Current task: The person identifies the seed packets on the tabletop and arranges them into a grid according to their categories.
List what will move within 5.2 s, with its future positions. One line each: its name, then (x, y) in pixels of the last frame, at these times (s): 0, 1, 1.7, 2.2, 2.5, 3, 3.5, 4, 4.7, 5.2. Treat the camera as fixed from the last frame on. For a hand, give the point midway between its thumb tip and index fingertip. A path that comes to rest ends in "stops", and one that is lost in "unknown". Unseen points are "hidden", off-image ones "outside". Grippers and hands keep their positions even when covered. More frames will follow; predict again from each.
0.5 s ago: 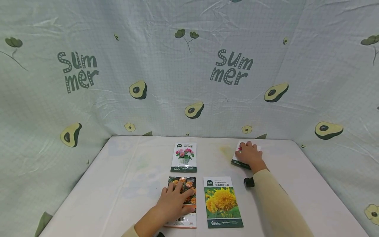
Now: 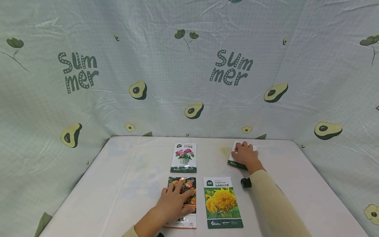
pink flower seed packet: (242, 155) (235, 156) (230, 156) (228, 157) (226, 157) (223, 158) (221, 158) (219, 158) (217, 158) (216, 159)
right hand: (232, 149) (225, 149) (220, 150) (217, 151) (215, 152) (212, 153) (210, 153) (208, 154) (206, 154) (205, 155)

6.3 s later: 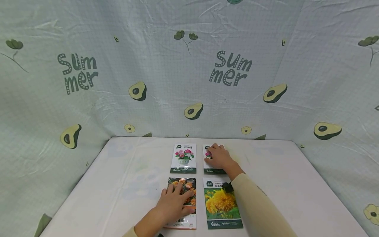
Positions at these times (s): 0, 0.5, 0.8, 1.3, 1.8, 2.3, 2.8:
right hand: (203, 155) (203, 155) (204, 155) (205, 155) (203, 173) (206, 200) (207, 202)

